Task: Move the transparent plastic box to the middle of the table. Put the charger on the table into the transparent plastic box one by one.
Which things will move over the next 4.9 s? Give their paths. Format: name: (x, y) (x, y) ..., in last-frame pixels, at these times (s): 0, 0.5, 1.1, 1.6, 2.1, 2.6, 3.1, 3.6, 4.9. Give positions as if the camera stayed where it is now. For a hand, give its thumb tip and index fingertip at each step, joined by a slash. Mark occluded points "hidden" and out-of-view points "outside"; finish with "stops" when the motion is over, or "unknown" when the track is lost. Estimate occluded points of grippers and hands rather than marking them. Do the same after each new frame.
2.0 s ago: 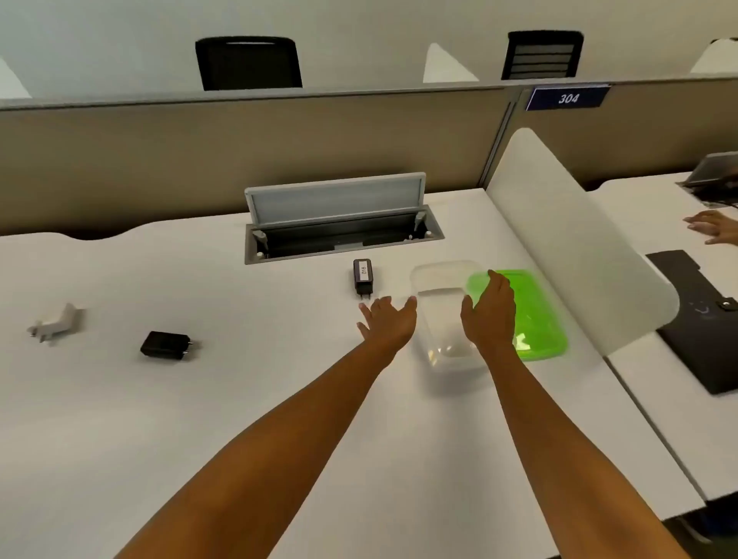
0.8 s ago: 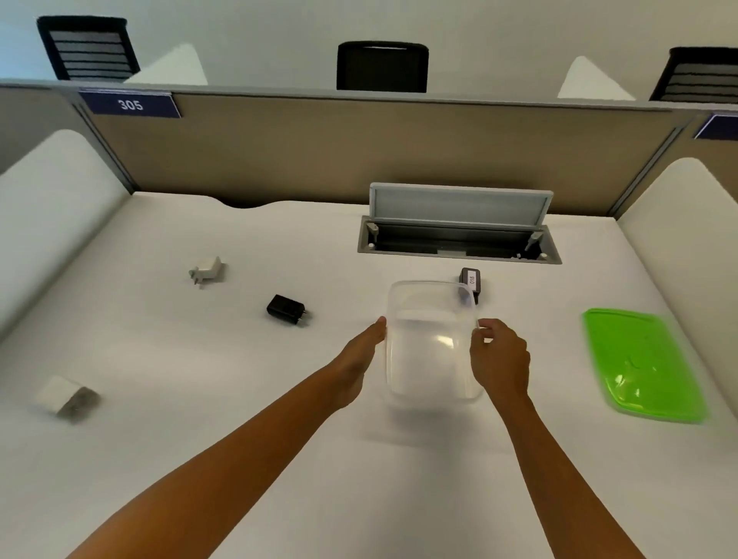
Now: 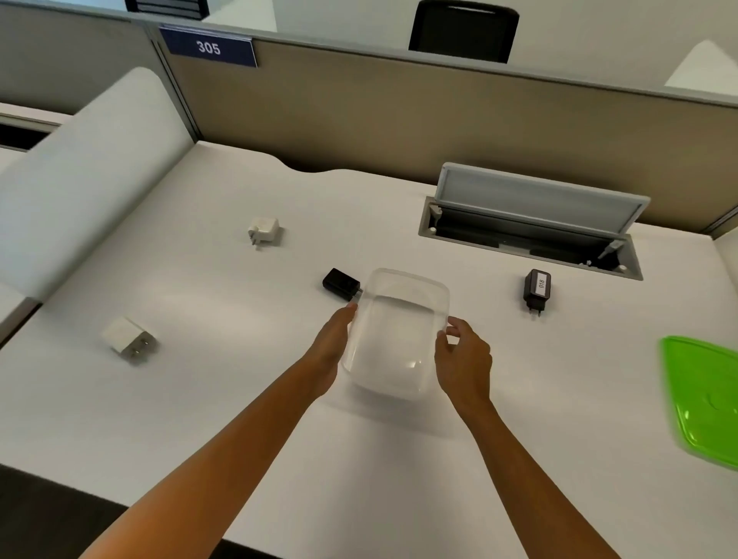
black charger with white 018 label: (536, 289) (536, 289) (532, 293) (498, 289) (388, 352) (383, 372) stops
plain black charger: (341, 284) (341, 284) (341, 284) (341, 284) (341, 284) (341, 284) (341, 284) (334, 284) (392, 349)
left hand: (354, 308)/(368, 309) (351, 318)/(349, 307) (349, 319)/(354, 313) (345, 331)/(348, 323) (351, 332)/(350, 327) (350, 332)/(349, 323) (300, 341)/(289, 325) (295, 355)/(279, 326) (296, 355)/(280, 327)
right hand: (445, 331)/(451, 318) (500, 292)/(495, 287) (541, 297)/(529, 279) (489, 304)/(500, 287) (390, 371)/(398, 350) (394, 376)/(391, 363) (375, 273)/(372, 271) (334, 293)/(337, 272) (400, 366)/(398, 334)

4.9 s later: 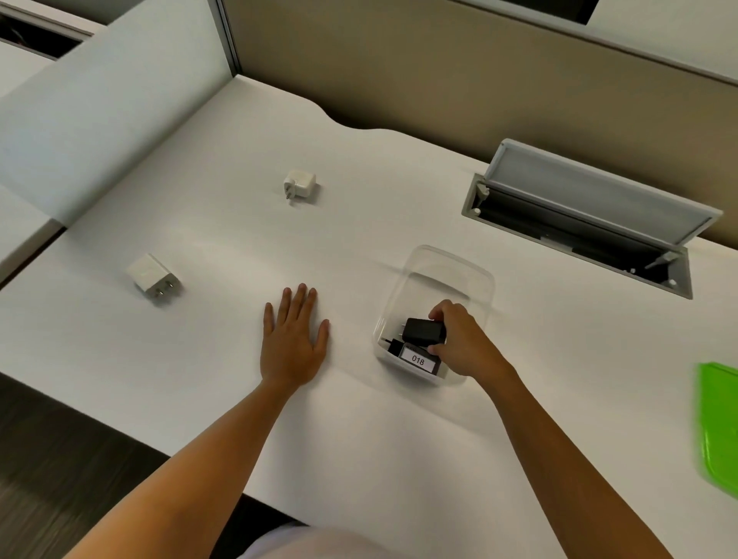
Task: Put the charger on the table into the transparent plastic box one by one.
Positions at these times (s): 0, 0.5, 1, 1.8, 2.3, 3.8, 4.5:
small white charger: (300, 183) (300, 183) (300, 183) (294, 194) (380, 218) (429, 312) (437, 314)
left hand: (322, 322)/(309, 291) (322, 322)/(308, 290) (269, 288)/(253, 260) (269, 287)/(253, 260) (271, 289)/(255, 263) (269, 290)/(252, 264) (186, 274)/(124, 283)
right hand: (430, 350)/(431, 318) (426, 311)/(425, 308) (362, 232)/(356, 225) (294, 197)/(295, 187) (367, 236)/(376, 203) (449, 305)/(437, 296) (446, 299)/(441, 290)

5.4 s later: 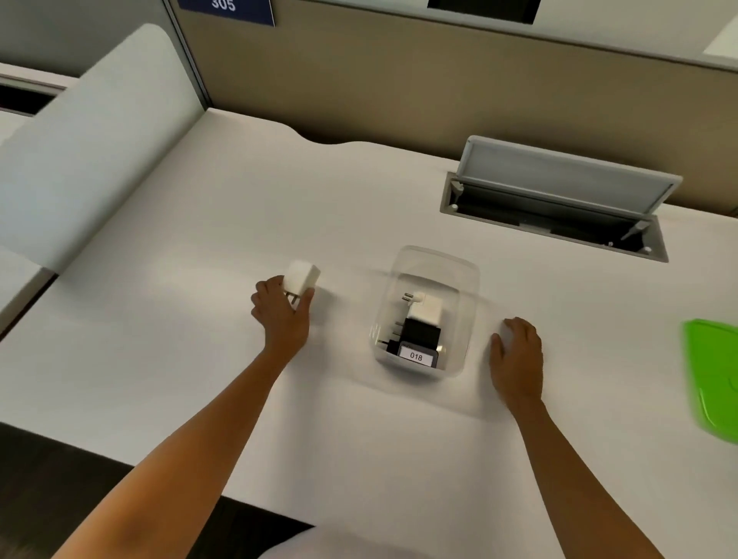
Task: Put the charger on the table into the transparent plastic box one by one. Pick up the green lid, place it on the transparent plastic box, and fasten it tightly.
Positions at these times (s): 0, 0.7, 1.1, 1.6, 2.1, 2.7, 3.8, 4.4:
green plastic lid: (716, 378) (716, 378) (716, 378) (716, 378) (716, 378) (716, 378) (560, 271) (453, 301)
large white square charger: (300, 279) (442, 282) (444, 282) (439, 284) (453, 286) (453, 286) (453, 286) hidden
left hand: (314, 289)/(289, 281) (415, 290)/(431, 263) (412, 297)/(432, 269) (414, 291)/(416, 290) (458, 285)/(460, 280) (497, 299)/(499, 292) (407, 291)/(414, 281) (363, 307)/(367, 299)
right hand: (498, 338)/(507, 325) (503, 336)/(512, 320) (503, 336)/(512, 320) (503, 336)/(512, 320) (522, 348)/(539, 326) (662, 367)/(686, 350) (635, 263)/(647, 242) (507, 314)/(503, 301)

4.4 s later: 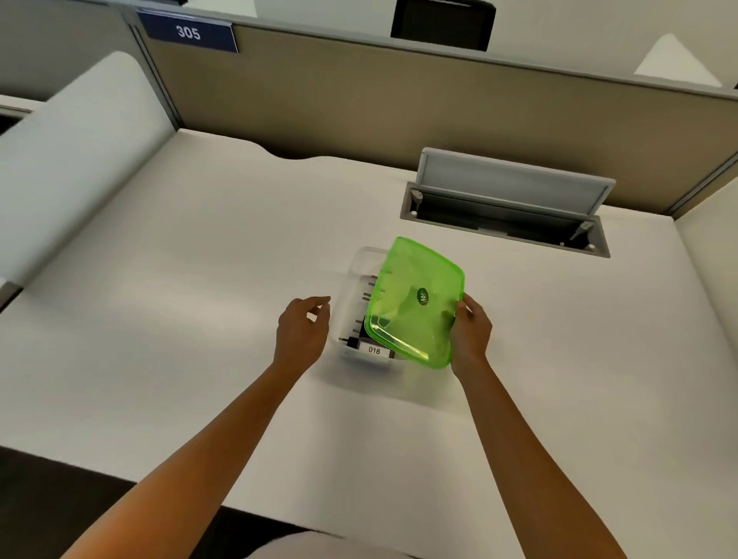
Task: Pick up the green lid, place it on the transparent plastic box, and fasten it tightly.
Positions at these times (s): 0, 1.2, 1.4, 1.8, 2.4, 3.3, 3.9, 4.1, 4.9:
transparent plastic box: (378, 309) (380, 312) (380, 312) (383, 323) (390, 316) (392, 309) stops
green plastic lid: (415, 301) (383, 301) (382, 301) (384, 314) (391, 308) stops
black charger with white 018 label: (371, 348) (371, 348) (371, 348) (390, 360) hidden hidden hidden hidden hidden
left hand: (321, 304)/(326, 297) (337, 332)/(334, 320) (338, 332)/(333, 323) (359, 366)/(351, 363) (337, 271)/(334, 294) (332, 311)/(336, 340) (345, 253)/(336, 284) (344, 253)/(340, 283) (385, 288)/(360, 261)
right hand: (458, 306)/(456, 296) (411, 291)/(432, 281) (410, 298)/(421, 298) (433, 322)/(431, 326) (439, 292)/(435, 299) (452, 277)/(450, 291) (455, 273)/(450, 299) (456, 275)/(455, 305) (414, 293)/(426, 273)

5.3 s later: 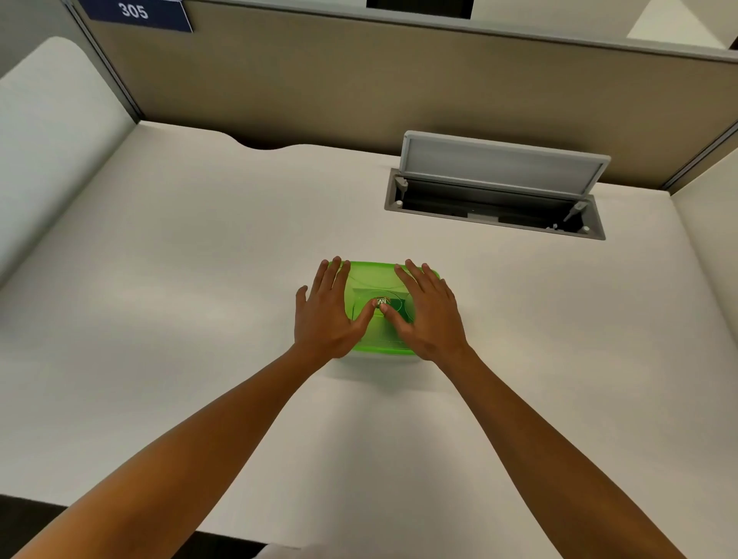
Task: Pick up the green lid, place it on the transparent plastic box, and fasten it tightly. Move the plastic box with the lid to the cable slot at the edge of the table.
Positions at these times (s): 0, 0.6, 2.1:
transparent plastic box: (377, 315) (377, 315) (392, 222)
green plastic lid: (378, 307) (379, 306) (392, 216)
left hand: (372, 298)/(343, 262) (345, 292)/(339, 269) (345, 203)/(348, 206)
right hand: (384, 302)/(400, 266) (419, 284)/(419, 267) (447, 210)/(443, 209)

